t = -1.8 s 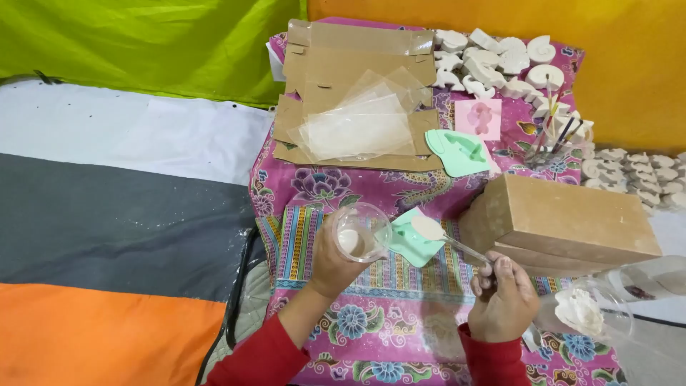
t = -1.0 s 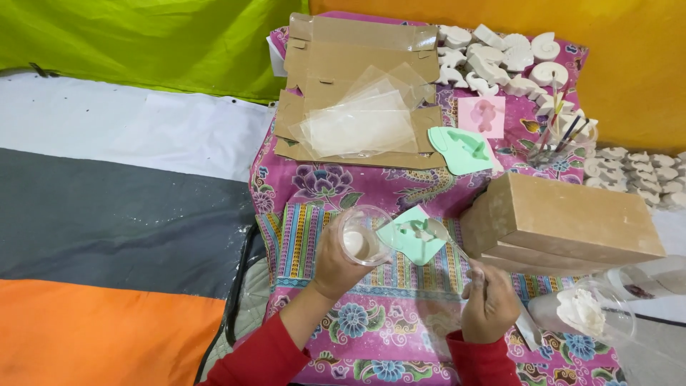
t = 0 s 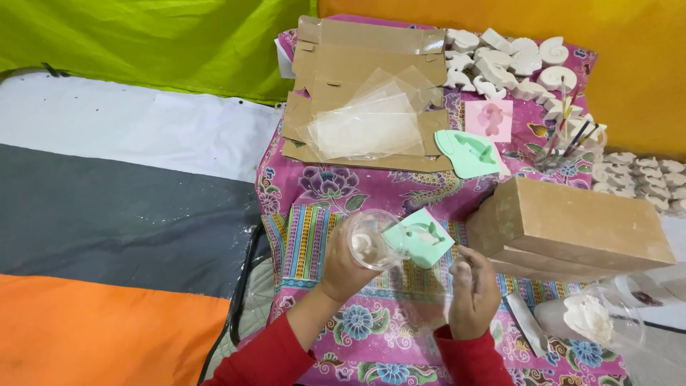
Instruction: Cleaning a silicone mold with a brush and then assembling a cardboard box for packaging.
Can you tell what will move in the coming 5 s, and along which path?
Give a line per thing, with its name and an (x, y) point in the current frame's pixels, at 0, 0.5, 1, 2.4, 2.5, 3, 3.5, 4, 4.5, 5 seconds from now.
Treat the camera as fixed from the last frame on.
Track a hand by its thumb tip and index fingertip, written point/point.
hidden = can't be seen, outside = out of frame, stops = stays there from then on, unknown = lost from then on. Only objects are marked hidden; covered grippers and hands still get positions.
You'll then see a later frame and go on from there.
clear plastic cup of liquid plaster: (372, 240) (371, 240) (369, 243) (369, 244) (371, 246) (383, 258) (385, 261) (393, 258) (382, 248) (370, 239)
clear plastic spoon: (400, 257) (384, 255) (381, 255) (381, 254) (382, 256) (399, 271) (401, 278) (405, 273) (412, 264) (462, 261)
small square green silicone mold: (420, 238) (423, 232) (425, 220) (416, 249) stops
left hand: (395, 265)/(357, 216) (395, 260)/(357, 215) (391, 259)/(353, 219) (390, 262)/(355, 219) (391, 266)/(358, 220) (400, 271)/(376, 237) (398, 261)/(388, 244) (407, 269)/(384, 237) (404, 269)/(367, 224) (394, 261)/(352, 218)
right hand: (465, 265)/(461, 250) (417, 252)/(422, 248) (431, 243)/(424, 241) (431, 271)/(436, 273) (431, 272)/(438, 274) (404, 287)/(407, 269) (407, 287)/(405, 270) (435, 279)/(425, 272) (453, 271)/(442, 267) (504, 278)/(493, 271)

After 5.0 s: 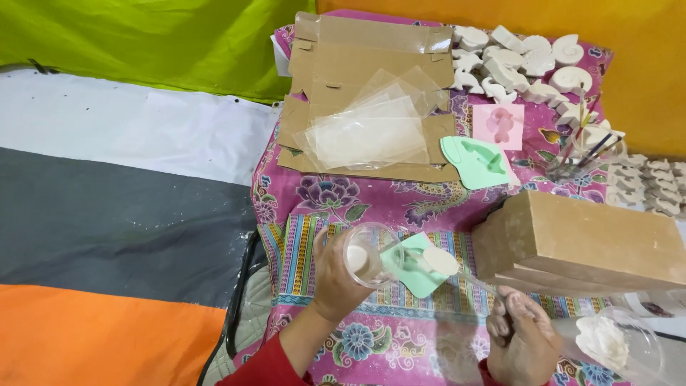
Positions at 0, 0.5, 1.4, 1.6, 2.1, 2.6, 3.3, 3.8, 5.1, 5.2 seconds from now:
clear plastic cup of liquid plaster: (370, 255) (372, 257) (392, 279) (394, 279) (380, 261) (378, 257) (398, 276) (385, 260) (394, 269) (387, 263)
clear plastic spoon: (467, 278) (460, 278) (403, 288) (406, 285) (433, 279) (463, 276) (454, 281) (464, 277) (425, 279) (437, 278)
left hand: (396, 279)/(351, 234) (399, 281)/(355, 234) (400, 276)/(402, 266) (413, 287)/(396, 261) (404, 282)/(365, 238) (402, 281)/(362, 235) (413, 300)/(393, 248) (404, 297)/(378, 229) (417, 294)/(381, 242) (413, 291)/(377, 237)
right hand: (513, 298)/(500, 289) (490, 299)/(481, 288) (421, 297)/(408, 292) (432, 293)/(420, 288) (477, 295)/(464, 288) (502, 294)/(495, 288) (473, 309)/(468, 300) (499, 297)/(490, 290) (473, 290)/(457, 287) (488, 292)/(473, 287)

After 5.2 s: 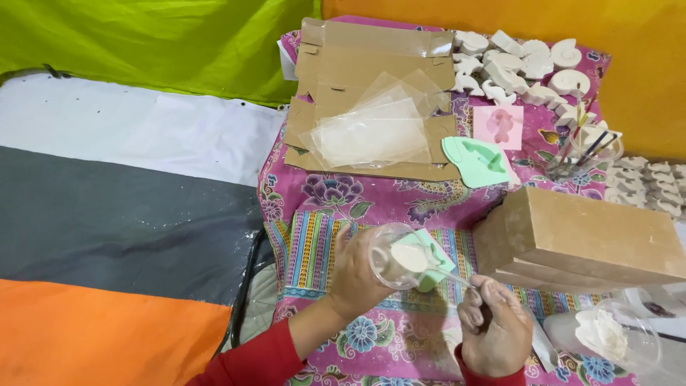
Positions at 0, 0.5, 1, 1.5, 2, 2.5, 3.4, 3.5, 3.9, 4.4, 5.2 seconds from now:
clear plastic cup of liquid plaster: (391, 256) (358, 247) (365, 254) (381, 272) (396, 269) (377, 247) (374, 246) (374, 248) (387, 256) (398, 263) (366, 243)
clear plastic spoon: (439, 271) (467, 271) (462, 272) (414, 286) (405, 277) (449, 270) (456, 272) (460, 272) (437, 277) (408, 269) (464, 271)
left hand: (417, 283)/(381, 231) (388, 273)/(341, 224) (392, 280)/(350, 231) (401, 284)/(377, 246) (391, 258)/(395, 250) (403, 270)/(364, 225) (397, 270)/(358, 225) (397, 271)/(360, 227) (407, 272)/(374, 230) (406, 258)/(410, 249) (390, 270)/(349, 221)
right hand: (489, 285)/(475, 280) (505, 283)/(497, 280) (491, 289)/(484, 283) (456, 309)/(443, 295) (433, 287)/(423, 283) (494, 285)/(479, 282) (477, 300)/(471, 290) (485, 294)/(478, 282) (482, 302)/(470, 290) (430, 278)/(423, 274) (502, 286)/(494, 282)

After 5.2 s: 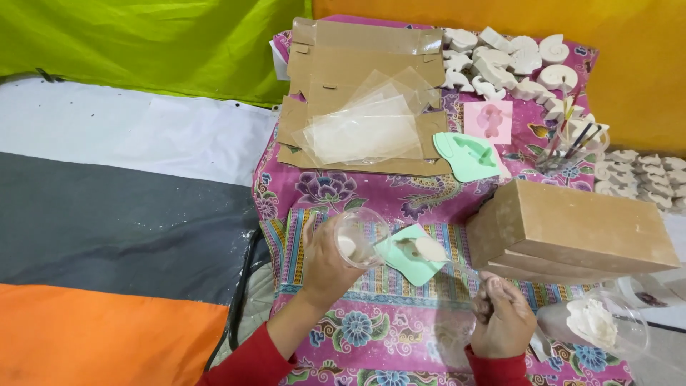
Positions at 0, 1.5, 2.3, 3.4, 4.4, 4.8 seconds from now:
clear plastic cup of liquid plaster: (359, 238) (377, 259) (383, 249) (361, 242) (390, 267) (397, 261)
clear plastic spoon: (457, 264) (415, 278) (418, 264) (445, 257) (394, 271) (407, 262)
left hand: (383, 264)/(342, 216) (397, 281)/(365, 231) (404, 274)/(370, 227) (383, 268)/(344, 220) (389, 258)/(391, 250) (408, 280)/(397, 246)
right hand: (494, 278)/(486, 274) (453, 301)/(442, 290) (457, 275)/(448, 271) (472, 268)/(464, 263) (407, 284)/(403, 275) (433, 273)/(424, 268)

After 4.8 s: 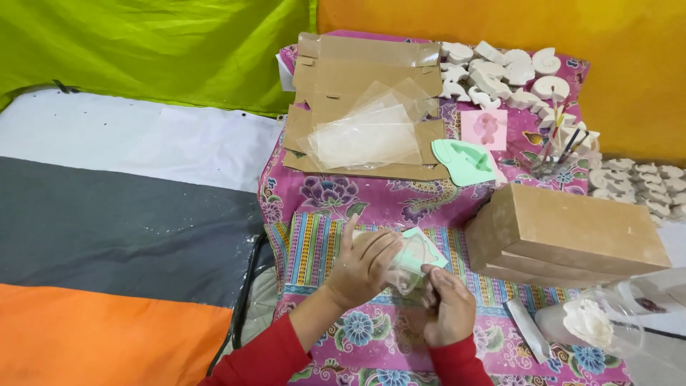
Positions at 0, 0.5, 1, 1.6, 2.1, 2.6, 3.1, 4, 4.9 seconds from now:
clear plastic cup of liquid plaster: (399, 258) (361, 238) (354, 239) (355, 240) (365, 246) (392, 263) (394, 258) (353, 242) (354, 242)
clear plastic spoon: (408, 263) (454, 258) (443, 257) (444, 255) (458, 253) (404, 275) (416, 268) (438, 255) (441, 252)
left hand: (410, 276)/(399, 244) (378, 264)/(342, 219) (373, 265)/(335, 222) (375, 267)/(335, 222) (383, 272)/(351, 225) (404, 261)/(405, 255) (410, 279)/(386, 236) (375, 269)/(335, 223) (376, 271)/(335, 224)
right hand: (434, 273)/(425, 269) (494, 268)/(486, 267) (475, 262)/(466, 259) (469, 262)/(461, 258) (498, 264)/(491, 262) (418, 282)/(410, 274) (444, 275)/(436, 270) (469, 261)/(462, 258) (475, 256)/(465, 252)

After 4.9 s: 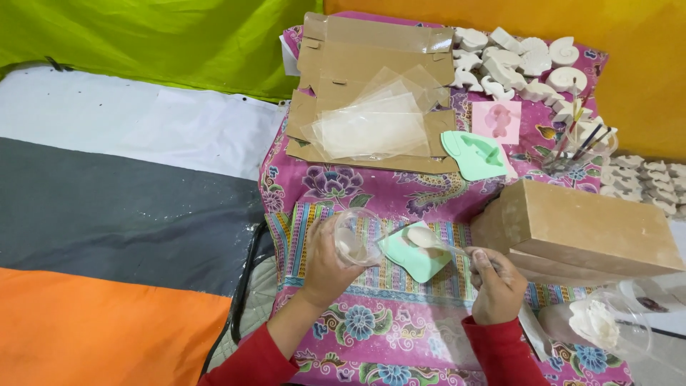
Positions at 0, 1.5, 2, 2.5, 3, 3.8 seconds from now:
clear plastic cup of liquid plaster: (357, 236) (357, 236) (356, 237) (357, 237) (357, 238) (394, 275)
clear plastic spoon: (446, 248) (466, 255) (464, 263) (452, 266) (450, 264) (412, 283)
left hand: (379, 267)/(338, 217) (380, 267)/(338, 217) (379, 267)/(336, 218) (380, 268)/(338, 217) (380, 267)/(339, 218) (416, 314)/(383, 242)
right hand: (481, 253)/(471, 249) (494, 264)/(485, 261) (481, 276)/(473, 272) (465, 274)/(459, 270) (464, 274)/(458, 270) (430, 314)/(441, 274)

